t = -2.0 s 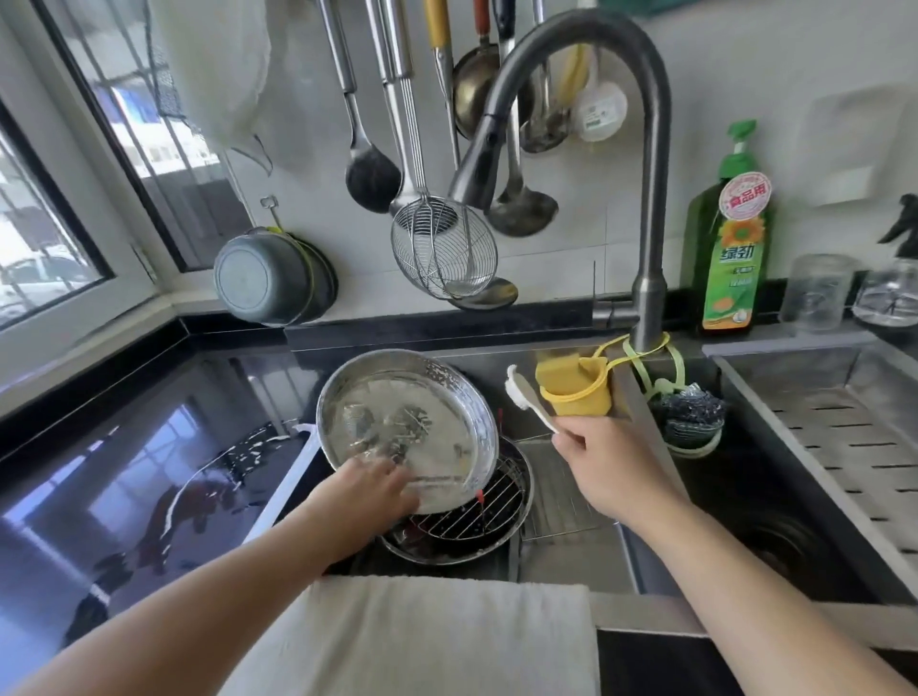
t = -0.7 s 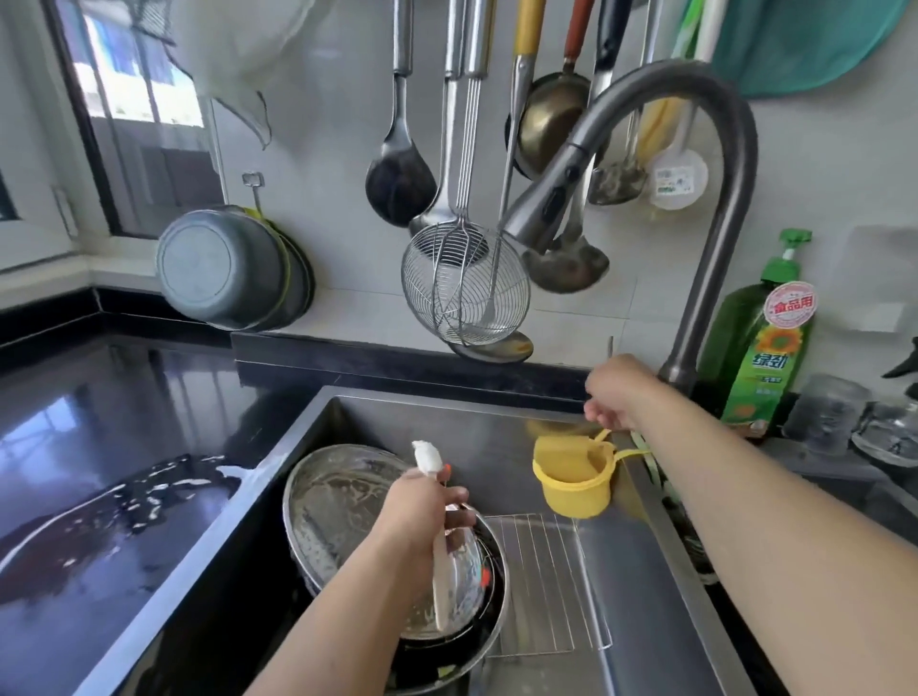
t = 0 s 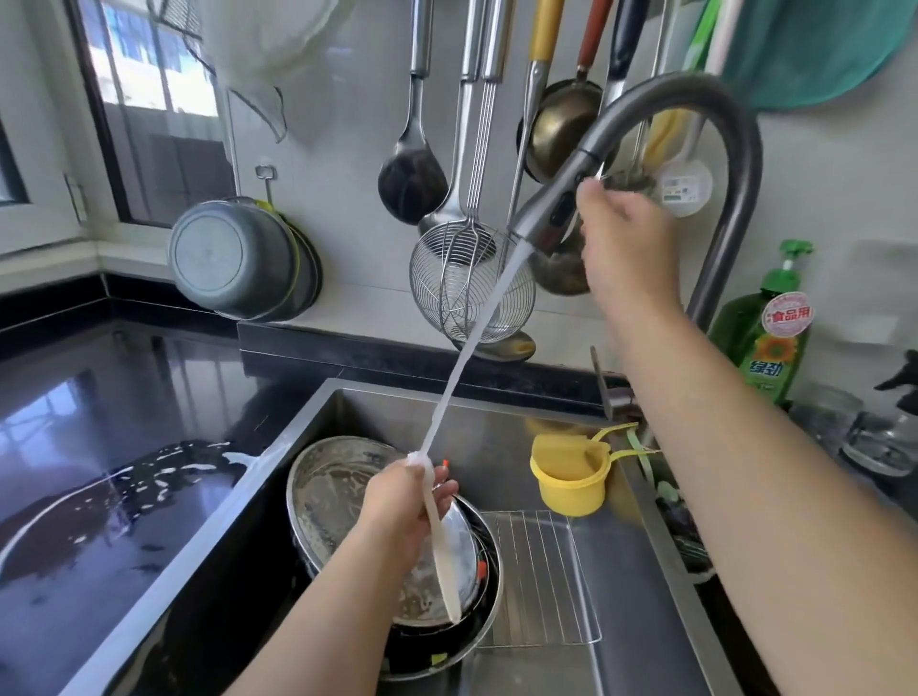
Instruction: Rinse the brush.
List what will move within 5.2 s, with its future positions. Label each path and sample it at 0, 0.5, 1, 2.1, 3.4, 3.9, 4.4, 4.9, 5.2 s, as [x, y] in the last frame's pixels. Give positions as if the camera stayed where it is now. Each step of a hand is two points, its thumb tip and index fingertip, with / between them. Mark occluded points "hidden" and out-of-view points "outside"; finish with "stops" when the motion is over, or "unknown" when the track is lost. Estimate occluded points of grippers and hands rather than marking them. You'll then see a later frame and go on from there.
white cleaning brush: [436, 534] [450, 555] [456, 616] [480, 578] [458, 613] [486, 581] [500, 564] [501, 573] [509, 553]
pull-out faucet spray head: [555, 204] [536, 339] [508, 422] [537, 427] [524, 425] [536, 426] stops
left hand: [427, 473]/[439, 471] [444, 477]/[458, 481] [509, 489]/[506, 523] [512, 536]/[526, 526] [491, 501]/[506, 515] [493, 518]/[521, 508] [509, 516]/[540, 495] [500, 505]/[518, 487] [495, 483]/[509, 465]
right hand: [585, 182]/[575, 213] [514, 311]/[524, 336] [486, 399]/[509, 393] [516, 403]/[536, 402] [508, 402]/[523, 402] [516, 402]/[534, 401] [517, 398]/[533, 399] [514, 402]/[529, 402] [520, 424]/[525, 404]

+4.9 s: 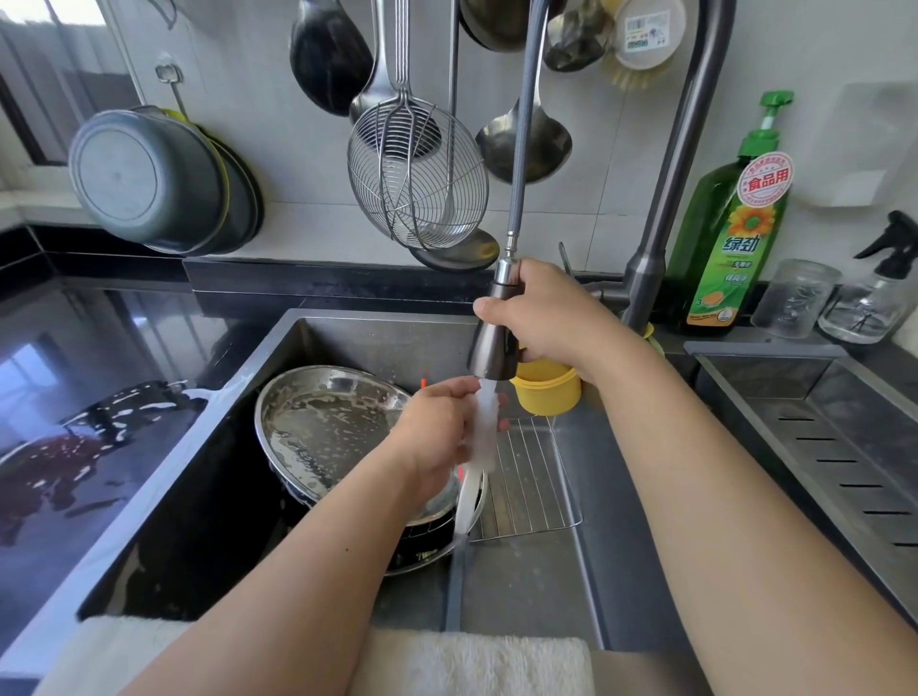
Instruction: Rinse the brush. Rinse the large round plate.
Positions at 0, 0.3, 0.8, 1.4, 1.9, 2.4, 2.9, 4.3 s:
white cleaning brush: [475, 471] [483, 452] [476, 468] [538, 433] [556, 294] [491, 354] stops
large round steel plate: [344, 438] [344, 438] [344, 438] [344, 438] [348, 440] [348, 440] [365, 449] [419, 418]
pull-out faucet spray head: [498, 324] [501, 319] [495, 71] [495, 71] [495, 71] [495, 71] [495, 71] [455, 272]
thin metal faucet lever: [567, 263] [567, 263] [582, 252] [577, 245] [577, 245] [579, 248] [560, 268] [560, 268]
left hand: [471, 409]/[489, 390] [464, 389]/[478, 370] [458, 400]/[469, 381] [498, 376]/[500, 360] [456, 459]/[453, 451] [432, 428]/[434, 434] [262, 445]/[255, 446] [290, 390]/[309, 392]
right hand: [472, 300]/[487, 300] [478, 321]/[484, 302] [566, 294]/[579, 279] [523, 422]/[523, 417] [554, 269]/[557, 280] [585, 284]/[589, 289] [576, 45]/[560, 106] [440, 203]/[460, 226]

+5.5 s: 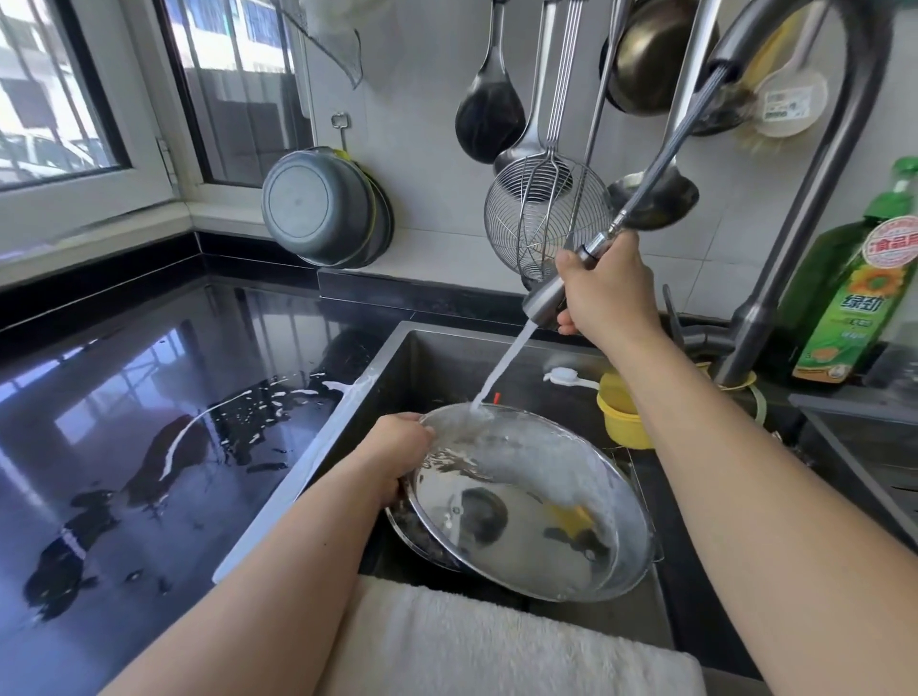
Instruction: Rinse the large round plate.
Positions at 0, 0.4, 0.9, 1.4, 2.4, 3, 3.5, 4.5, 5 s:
large round steel plate: [528, 501] [517, 504] [505, 483] [518, 480] [494, 435] [486, 437] [498, 468] [504, 469] [585, 501]
pull-out faucet spray head: [564, 284] [624, 308] [619, 307] [560, 288] [543, 279] [619, 315] [597, 288] [628, 319] [639, 319]
left hand: [427, 441]/[447, 438] [444, 418]/[455, 422] [452, 394]/[460, 399] [452, 396]/[464, 399] [445, 415]/[454, 372] [421, 402]/[437, 372] [436, 402]/[448, 387] [446, 423]/[466, 355] [549, 399]/[522, 418]
right hand: [566, 244]/[591, 248] [619, 275]/[649, 267] [615, 275]/[646, 265] [567, 249]/[588, 252] [546, 230]/[567, 248] [613, 279]/[638, 277] [594, 259]/[621, 247] [631, 286]/[655, 284] [670, 287]/[689, 282]

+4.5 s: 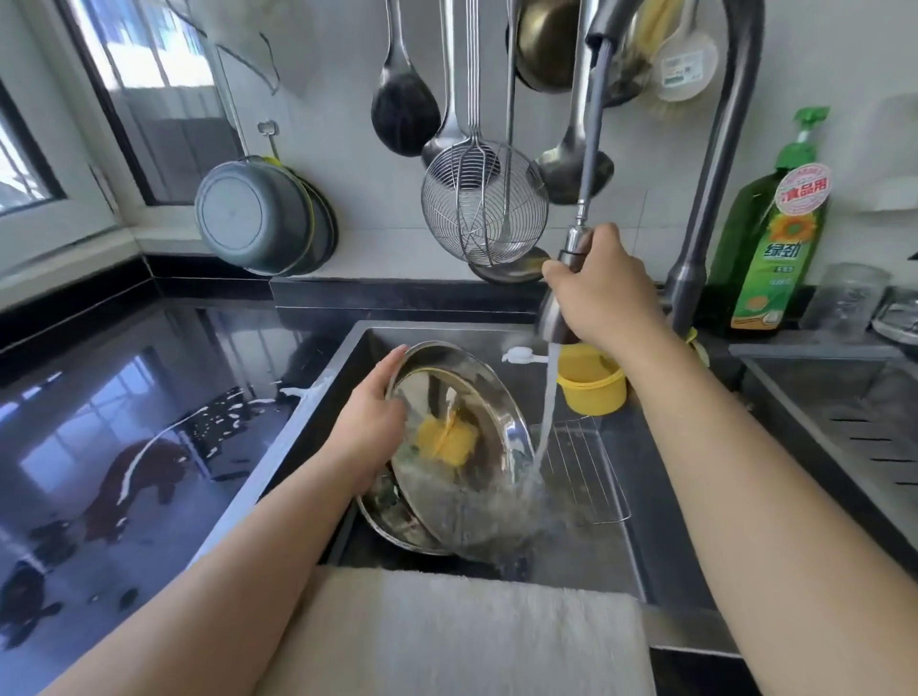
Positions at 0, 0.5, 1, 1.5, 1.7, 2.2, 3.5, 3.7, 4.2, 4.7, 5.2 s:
large round steel plate: [459, 449] [532, 468] [549, 408] [481, 363] [508, 386] [492, 454] [501, 439] [501, 440] [490, 447] [510, 470] [515, 473]
pull-out faucet spray head: [565, 291] [597, 288] [625, 267] [618, 262] [615, 268] [567, 275] [529, 284] [524, 284] [579, 293] [587, 283] [585, 293]
left hand: [398, 412]/[411, 344] [489, 376]/[464, 398] [545, 411]/[508, 391] [424, 295]/[443, 321] [434, 327]/[445, 335] [414, 400]/[431, 400] [452, 415]/[470, 402] [454, 420]/[473, 401] [412, 409]/[433, 405] [447, 412]/[451, 424] [460, 395]/[472, 424]
right hand: [552, 258]/[576, 255] [588, 256]/[608, 248] [620, 246]/[629, 247] [611, 245]/[620, 240] [609, 246]/[618, 239] [559, 251]/[567, 257] [512, 257]/[523, 267] [509, 257]/[520, 263] [560, 273]/[574, 273] [571, 261]/[586, 246] [563, 278]/[572, 269]

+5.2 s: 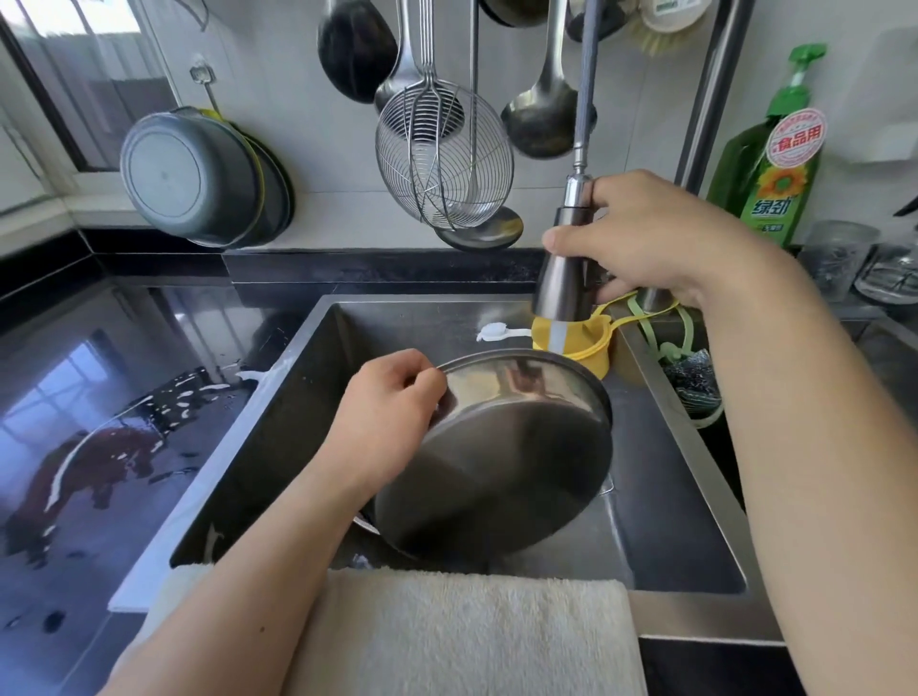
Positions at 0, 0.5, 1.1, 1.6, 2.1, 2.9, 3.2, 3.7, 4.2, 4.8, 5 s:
large round steel plate: [493, 456] [481, 450] [479, 483] [403, 390] [444, 409] [469, 435] [470, 429] [481, 440] [489, 452] stops
pull-out faucet spray head: [567, 255] [545, 253] [615, 240] [602, 249] [500, 240] [548, 234] [555, 256] [474, 233] [489, 231] [564, 256] [532, 240]
left hand: [432, 374]/[446, 405] [447, 366]/[446, 400] [560, 443]/[510, 424] [364, 418]/[405, 435] [388, 442]/[379, 468] [388, 438]/[384, 468] [390, 437]/[389, 464] [396, 446]/[391, 469] [400, 455]/[392, 478] [405, 454]/[414, 467] [426, 399]/[453, 400]
right hand: [543, 239]/[551, 229] [522, 232]/[536, 231] [591, 223]/[603, 203] [572, 232]/[580, 224] [485, 219]/[489, 220] [536, 215]/[560, 203] [529, 242]/[541, 235] [459, 205]/[467, 206] [478, 201]/[505, 199] [540, 235]/[561, 229] [508, 210]/[522, 214]

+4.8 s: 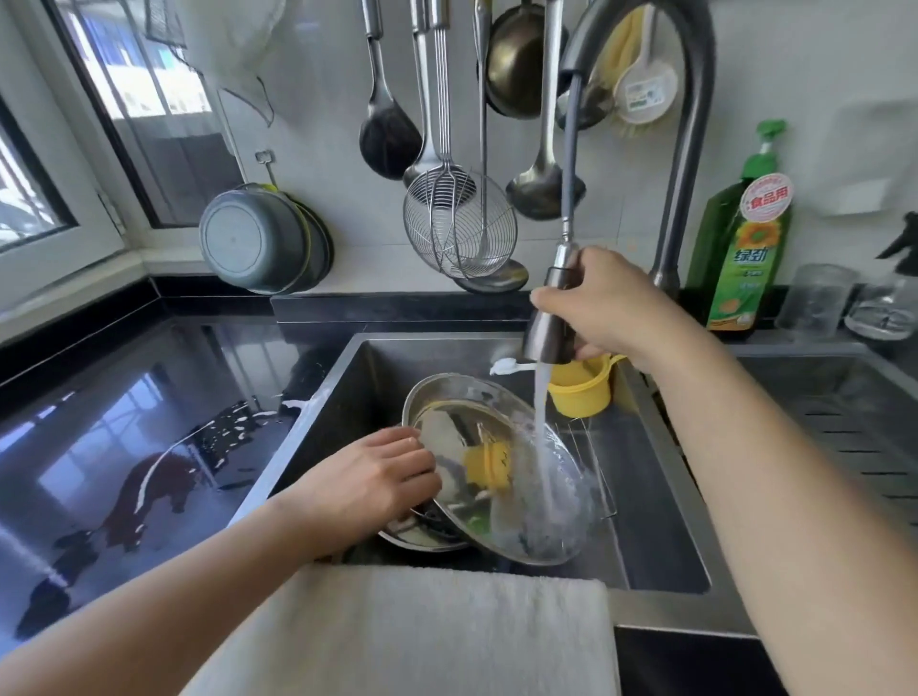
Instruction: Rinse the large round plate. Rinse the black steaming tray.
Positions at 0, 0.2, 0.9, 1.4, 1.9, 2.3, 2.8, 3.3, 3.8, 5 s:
large round steel plate: [499, 469] [498, 474] [378, 397] [430, 412] [676, 358] [784, 431] [813, 434] stops
pull-out faucet spray head: [552, 307] [525, 296] [532, 170] stops
round wire rack with orange feet: [454, 492] [454, 492] [454, 492] [454, 492] [454, 492] [454, 492] [454, 492] [460, 481] [467, 447] [526, 541]
left hand: [424, 470]/[432, 482] [441, 423]/[463, 424] [331, 284]/[335, 288] [345, 349]/[355, 347] [622, 351]/[646, 344] [759, 422]/[769, 414] [413, 466]/[411, 471] [403, 487]/[393, 486] [441, 453]/[441, 447] [409, 487]/[411, 492]
right hand: [533, 290]/[552, 284] [507, 272]/[519, 273] [594, 316]/[607, 300] [666, 289]/[655, 269] [910, 313]/[895, 302] outside [587, 390]/[588, 409] [541, 436]/[528, 447] [537, 425]/[521, 434] [608, 374]/[589, 375]

